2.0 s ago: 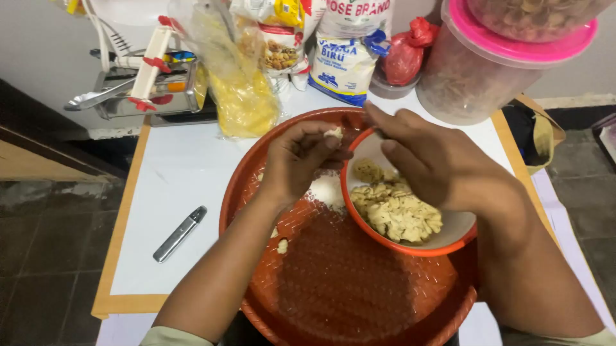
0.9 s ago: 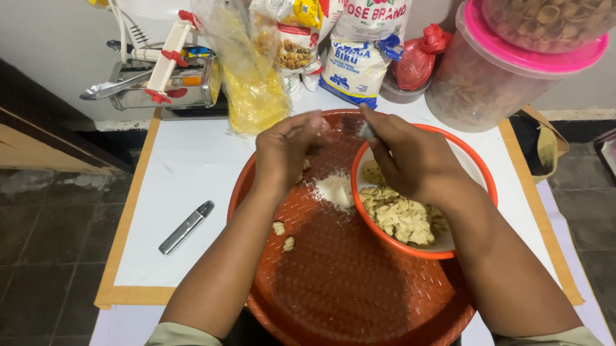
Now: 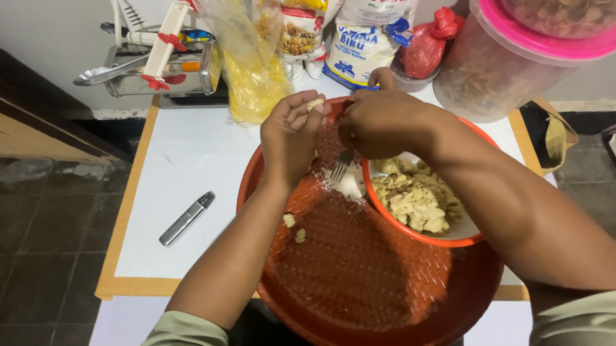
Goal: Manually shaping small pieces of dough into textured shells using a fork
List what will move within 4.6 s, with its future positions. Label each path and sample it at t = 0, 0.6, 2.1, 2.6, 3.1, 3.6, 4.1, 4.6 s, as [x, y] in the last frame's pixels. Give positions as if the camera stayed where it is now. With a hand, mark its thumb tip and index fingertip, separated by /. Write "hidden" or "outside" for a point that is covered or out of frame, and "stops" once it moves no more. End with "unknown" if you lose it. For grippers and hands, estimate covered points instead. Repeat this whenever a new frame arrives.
metal fork: [346, 156] [350, 153] [385, 114] [382, 118] [362, 123] [359, 127] [342, 153] [360, 155]
small piece of dough: [315, 104] [320, 107] [325, 106] [324, 113] [316, 103] [327, 97] [328, 107] [360, 131]
left hand: [320, 109]/[315, 95] [326, 112]/[321, 101] [322, 109]/[322, 96] [332, 122]/[315, 110] [324, 112]/[308, 104] [330, 107]/[318, 100] [332, 111]/[370, 124] [363, 136]/[369, 159]
right hand: [350, 143]/[357, 136] [343, 135]/[349, 128] [393, 113]/[399, 132] [395, 127]/[385, 126] [372, 136]/[366, 123] [365, 137]/[365, 129] [342, 160]/[354, 157] [373, 123]/[368, 123]

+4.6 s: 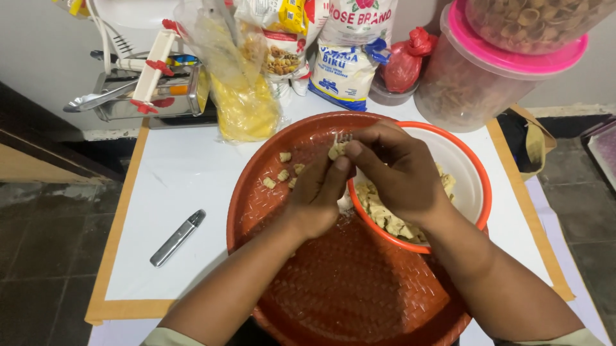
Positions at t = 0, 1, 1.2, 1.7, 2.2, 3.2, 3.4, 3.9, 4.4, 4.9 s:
metal fork: [340, 173] hidden hidden hidden hidden [342, 195] [354, 205] [354, 210] [355, 214] [356, 218]
small piece of dough: [338, 151] [353, 157] [350, 154] [344, 159] [347, 162] [363, 182] [375, 192] [371, 199] [380, 197] [371, 204]
left hand: [341, 156]/[349, 176] [343, 154]/[356, 188] [340, 151]/[360, 193] [346, 172]/[350, 196] [340, 160]/[351, 191] [354, 202]/[357, 213] [364, 198]/[363, 222] [379, 203]/[357, 227] [374, 190]/[369, 226] [361, 201]/[372, 210]
right hand: [349, 143]/[345, 144] [365, 138]/[355, 166] [352, 153]/[334, 162] [346, 157]/[331, 165] [351, 151]/[336, 161] [360, 193]/[350, 179] [372, 210]/[362, 192] [386, 201]/[385, 193] [386, 203]/[375, 185] [374, 215]/[368, 198]

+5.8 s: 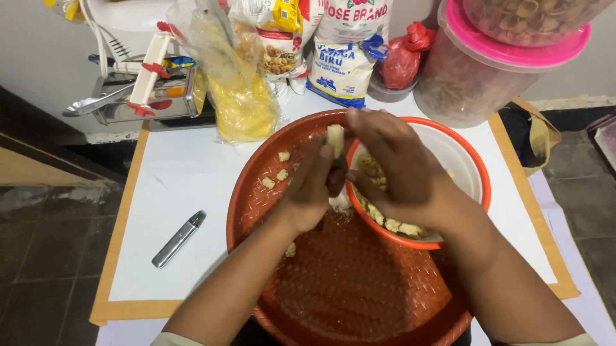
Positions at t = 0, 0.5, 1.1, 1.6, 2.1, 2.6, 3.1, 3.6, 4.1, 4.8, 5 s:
metal fork: hidden hidden hidden [322, 183] [334, 205] [331, 234] [333, 227] [335, 214] [340, 214] [337, 211] [336, 210]
small piece of dough: [335, 139] [319, 133] [313, 135] [313, 150] [320, 177] [311, 206] [317, 195] [324, 181] [328, 181] [335, 165] [337, 175]
left hand: [328, 144]/[341, 161] [314, 146]/[332, 113] [306, 149]/[324, 113] [305, 158]/[345, 138] [313, 190]/[338, 175] [317, 222]/[326, 208] [332, 208]/[332, 205] [328, 195]/[347, 177] [332, 189]/[350, 178] [338, 167]/[330, 210] [338, 163]/[309, 205]
right hand: [351, 171]/[353, 115] [344, 190]/[328, 139] [323, 187]/[309, 151] [334, 185]/[348, 157] [344, 187]/[337, 237] [342, 210]/[336, 261] [339, 206]/[340, 247] [342, 191]/[343, 242] [349, 188]/[340, 232] [341, 186]/[343, 222] [335, 192]/[340, 229]

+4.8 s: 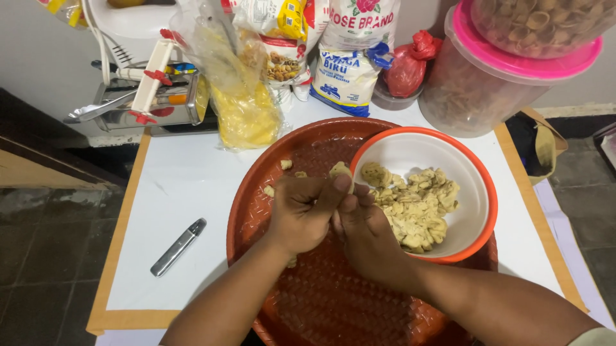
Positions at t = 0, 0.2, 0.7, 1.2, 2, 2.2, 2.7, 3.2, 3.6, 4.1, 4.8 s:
metal fork: [342, 222] [341, 221] [339, 218] [341, 216] [344, 214] [346, 214] [349, 209] [347, 208] [344, 203] [340, 203] [333, 208]
small piece of dough: [340, 176] [342, 186] [327, 181] [322, 181] [340, 181] [341, 182] [344, 178] [339, 172] [336, 167] [332, 167] [325, 171]
left hand: [344, 179]/[334, 221] [343, 173]/[313, 216] [349, 181]/[363, 197] [338, 172]/[362, 205] [337, 181]/[374, 204] [344, 187]/[373, 204] [355, 207]/[374, 194] [348, 187]/[335, 188] [334, 187]/[316, 154] [329, 178]/[334, 163] [324, 170]/[323, 162]
right hand: [346, 198]/[348, 234] [340, 204]/[345, 240] [355, 209]/[332, 229] [344, 212]/[304, 220] [361, 199]/[328, 176] [361, 202]/[321, 200] [368, 193]/[325, 177] [365, 190]/[339, 227] [359, 182]/[339, 217] [353, 183]/[336, 218] [339, 192]/[331, 224]

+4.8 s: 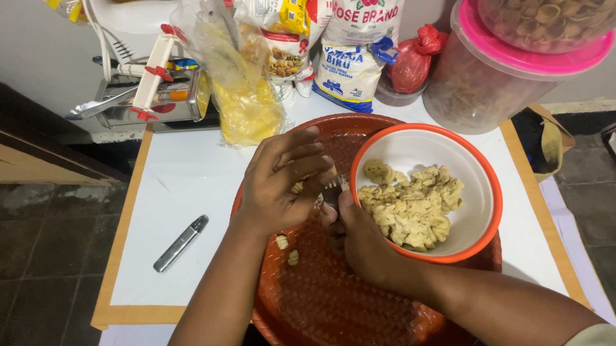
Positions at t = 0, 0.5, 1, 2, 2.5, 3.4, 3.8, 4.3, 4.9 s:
metal fork: [336, 207] [333, 209] [327, 212] [334, 209] [334, 210] [333, 213] stops
small piece of dough: [328, 169] [322, 166] [322, 165] [323, 164] [321, 170] [318, 167] [317, 169] [316, 178] [307, 158]
left hand: [326, 168]/[326, 161] [336, 174]/[326, 169] [322, 164]/[314, 168] [327, 166]/[321, 156] [327, 174]/[322, 162] [321, 174]/[318, 163] [321, 177]/[320, 166] [311, 182]/[322, 185] [304, 165]/[316, 161]
right hand: [341, 191]/[334, 223] [340, 190]/[339, 231] [335, 200]/[326, 229] [340, 199]/[342, 236] [344, 204]/[329, 230] [336, 206]/[327, 233] [339, 209]/[329, 233] [335, 215]/[334, 240] [335, 219]/[326, 237]

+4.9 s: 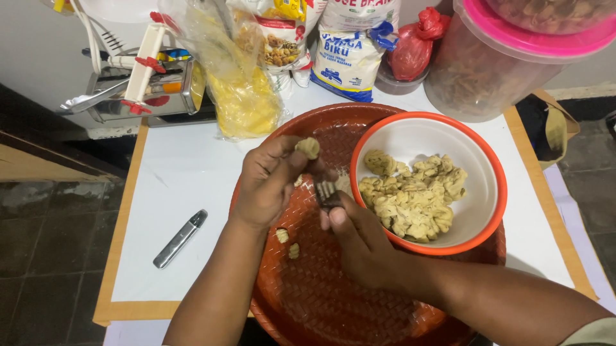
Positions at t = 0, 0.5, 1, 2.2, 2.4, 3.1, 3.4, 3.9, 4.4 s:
metal fork: [333, 208] [391, 182] [389, 179] [381, 178] [380, 177] [376, 182] [384, 180] [386, 179] [389, 181]
small piece of dough: [307, 148] [337, 163] [340, 171] [335, 160] [333, 157] [330, 147] [329, 146] [337, 165] [338, 168]
left hand: [303, 155]/[316, 151] [343, 172]/[335, 152] [343, 179]/[337, 156] [322, 160]/[326, 143] [320, 155]/[328, 140] [320, 155]/[332, 131] [316, 151]/[333, 134] [324, 164]/[341, 143] [331, 173]/[339, 162]
right hand: [336, 210]/[328, 228] [364, 180]/[360, 163] [360, 173]/[354, 162] [363, 174]/[351, 159] [361, 176]/[350, 157] [359, 181]/[349, 156] [359, 180]/[352, 154] [345, 177]/[354, 157] [345, 180]/[355, 167]

